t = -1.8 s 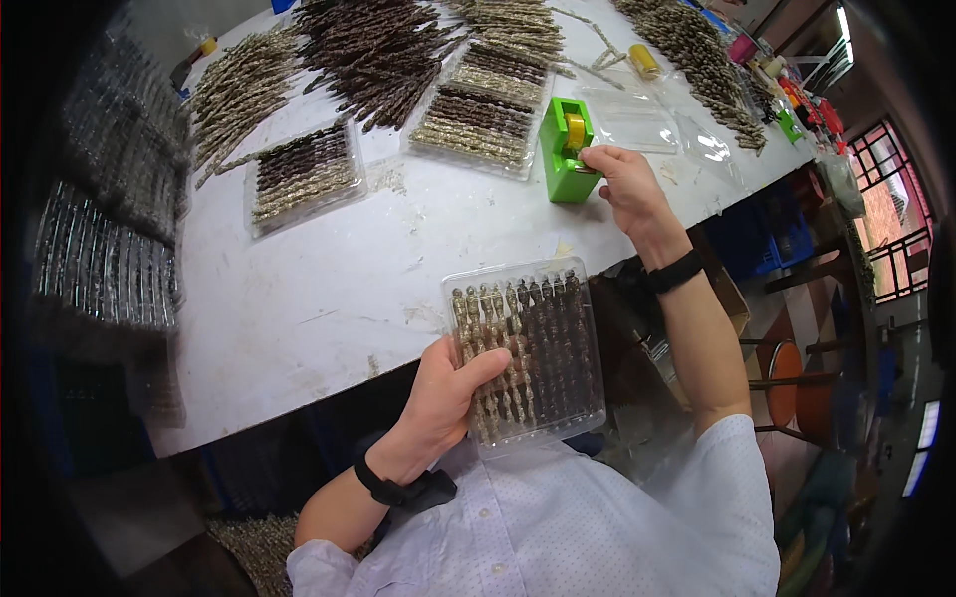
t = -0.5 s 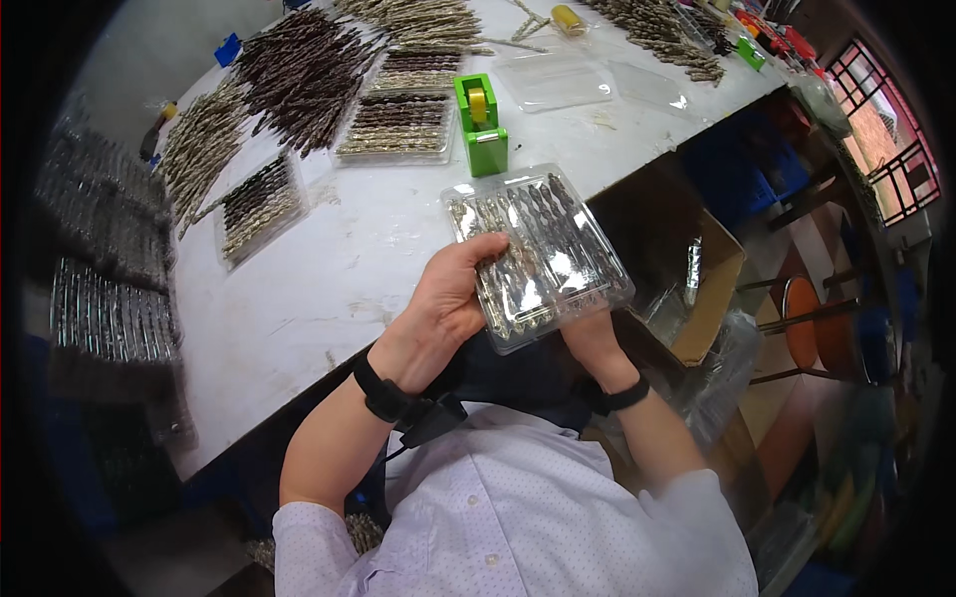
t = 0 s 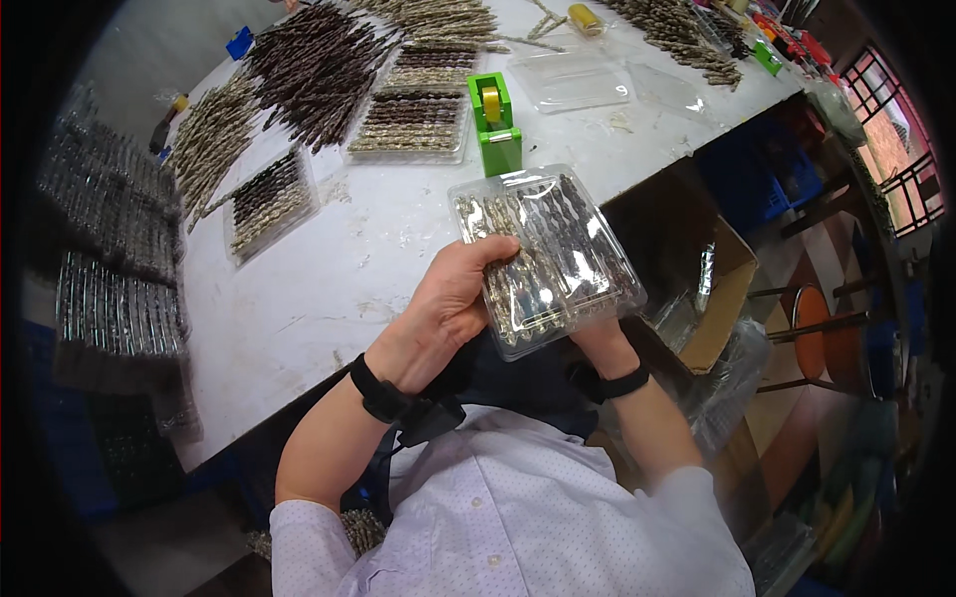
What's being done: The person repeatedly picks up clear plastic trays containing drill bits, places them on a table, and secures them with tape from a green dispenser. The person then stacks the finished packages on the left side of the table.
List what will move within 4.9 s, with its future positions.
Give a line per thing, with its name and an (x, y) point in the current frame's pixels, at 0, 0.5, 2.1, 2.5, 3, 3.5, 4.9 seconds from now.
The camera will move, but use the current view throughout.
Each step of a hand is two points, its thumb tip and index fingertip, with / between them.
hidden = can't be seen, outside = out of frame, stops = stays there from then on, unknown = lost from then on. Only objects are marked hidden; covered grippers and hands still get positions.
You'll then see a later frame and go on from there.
lidded clear tray of gold and brown sticks: (547, 260) (555, 269) (542, 324) (543, 322) (565, 396) (519, 413) (66, 374)
strip of clear tape: hidden hidden (532, 195) (541, 246) (515, 350) hidden hidden
left hand: (513, 240)/(528, 238) (521, 247)/(536, 244) (520, 337)/(528, 314) (517, 346)/(519, 332) (507, 412)/(527, 382) (495, 441)/(515, 421) unknown
right hand: (540, 293)/(543, 251) (591, 241)/(573, 240) (534, 163)/(536, 174) (505, 203)/(512, 212) (531, 349)/(539, 344) (522, 372)/(493, 329) (419, 276)/(410, 271)

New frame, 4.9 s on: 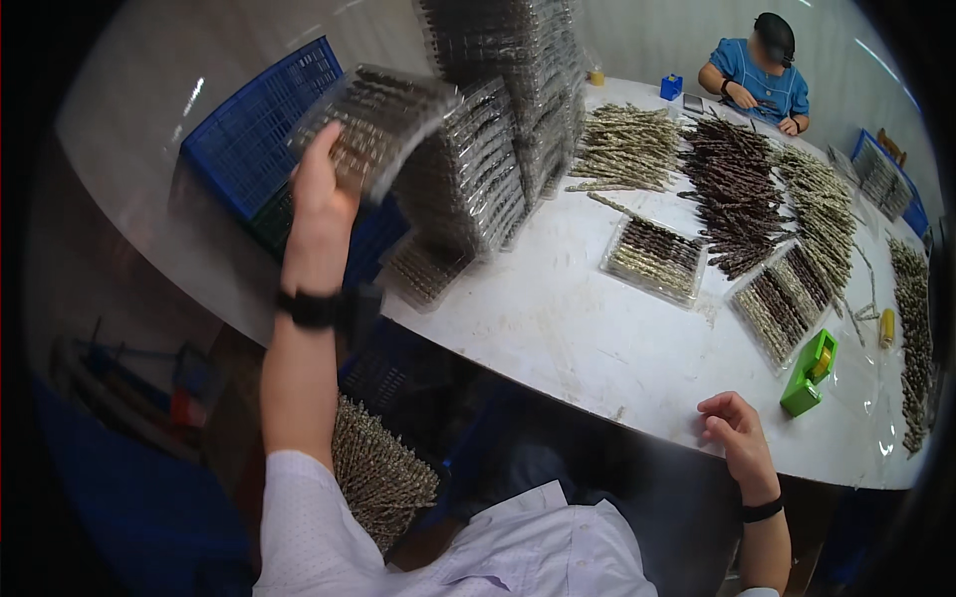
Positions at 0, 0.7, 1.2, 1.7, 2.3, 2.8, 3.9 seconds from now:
lidded clear tray of gold and brown sticks: (373, 127) (433, 100) (414, 100) stops
clear plastic lid: (855, 383) (855, 383) (855, 383) (851, 382) (827, 408) (852, 415) (630, 315)
left hand: (339, 125)/(348, 118) (384, 96)/(381, 130) unknown
right hand: (710, 420)/(707, 410) (706, 426)/(702, 418) (749, 437)/(747, 434) (850, 410)/(848, 407) (814, 449)/(830, 429) (861, 469)/(866, 456) (685, 340)/(679, 323)

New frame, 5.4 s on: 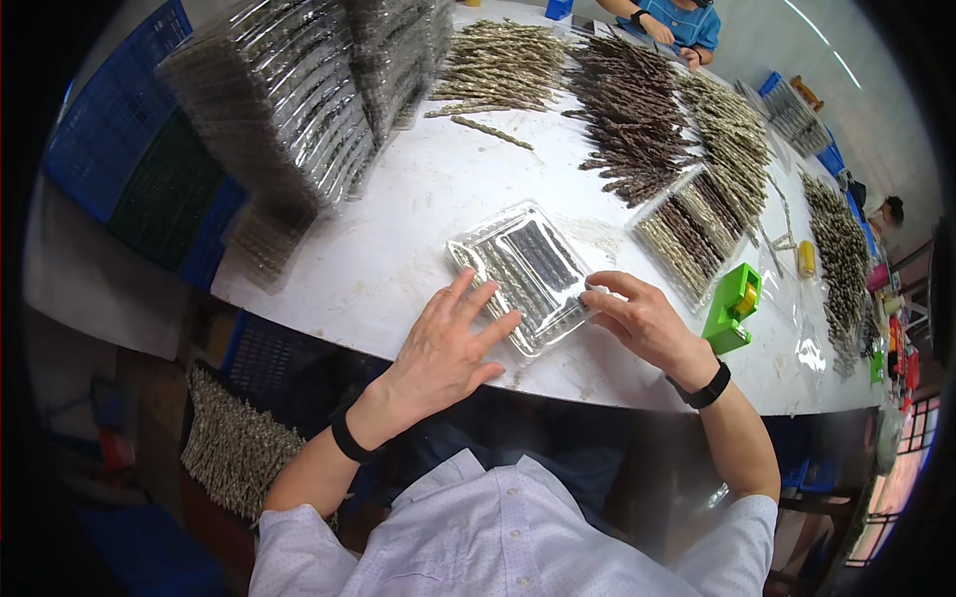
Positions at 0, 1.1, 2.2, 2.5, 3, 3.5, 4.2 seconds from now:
clear tray of gold and dark sticks: (523, 279) (542, 364) (598, 403) (621, 424) (663, 431) (696, 442) (685, 432)
clear plastic lid: (523, 275) (541, 360) (591, 399) (613, 419) (660, 427) (695, 439) (680, 428)
strip of clear tape: hidden hidden hidden (729, 313) (740, 398) (673, 522) (688, 382)
left hand: (495, 368)/(517, 317) (509, 406)/(497, 394) (576, 399)/(587, 382) (597, 416)/(607, 399) (656, 415)/(659, 408) (691, 424)/(695, 420) (689, 418)/(694, 416)
right hand: (598, 320)/(589, 301) (600, 422)/(597, 423) (719, 391)/(719, 384) (740, 314)/(729, 319) (737, 428)/(729, 436) (646, 558)/(641, 557) (650, 454)/(664, 437)

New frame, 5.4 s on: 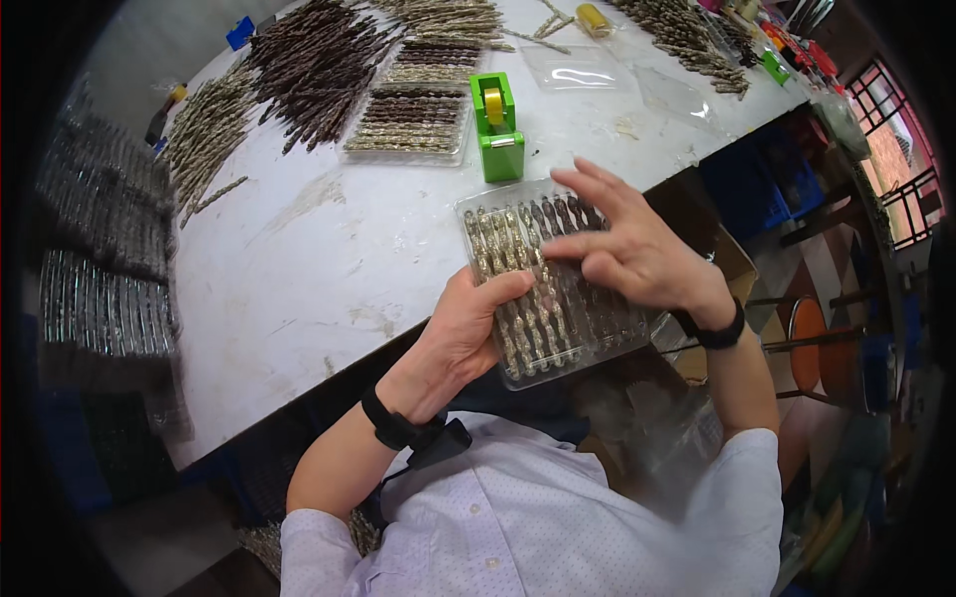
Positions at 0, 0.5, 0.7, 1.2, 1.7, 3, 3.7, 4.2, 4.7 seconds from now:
clear tray of gold and dark sticks: (553, 281) (533, 351) (537, 342) (549, 347) (566, 424) hidden hidden hidden hidden
clear plastic lid: (553, 278) (533, 351) (537, 342) (552, 346) (566, 427) hidden hidden hidden hidden
strip of clear tape: (535, 251) (508, 168) (508, 168) (541, 259) (509, 374) hidden hidden hidden hidden
left hand: (532, 275)/(541, 249) (509, 365)/(518, 334) (512, 359)/(520, 334) (509, 370)/(511, 355) (507, 435)/(526, 415) unknown
right hand: (579, 269)/(556, 249) (582, 316)/(554, 284) (541, 159)/(538, 173) (511, 211)/(518, 225) (536, 379)/(548, 367) (453, 264)/(431, 252) (451, 282)/(432, 272) (531, 209)/(523, 201) (672, 120)/(672, 118)

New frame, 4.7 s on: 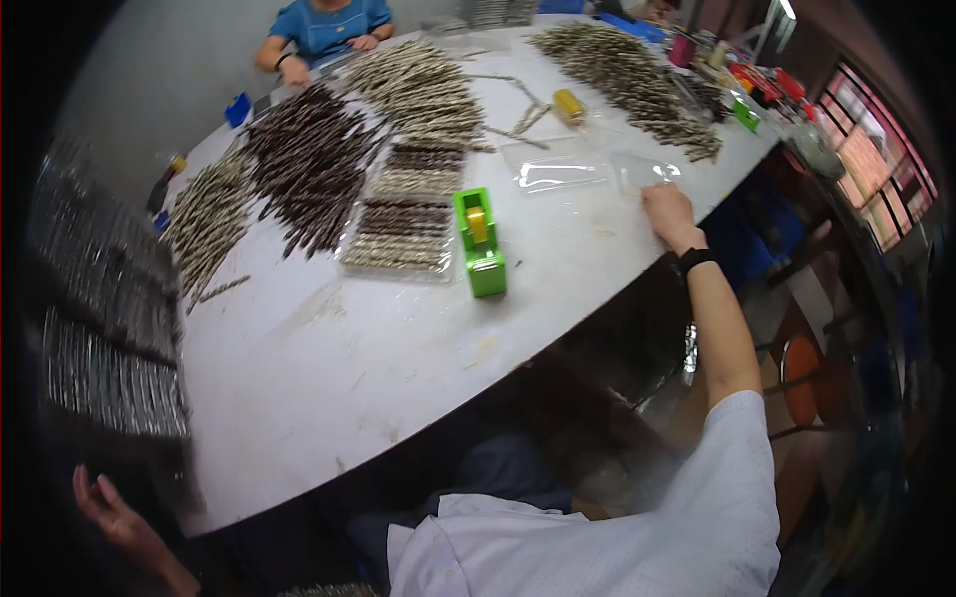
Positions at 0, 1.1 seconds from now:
clear tray of striped gold and brown sticks: (399, 236) (366, 299)
clear plastic lid: (648, 176) (469, 339)
right hand: (656, 201)/(656, 199) (586, 302)/(573, 302)

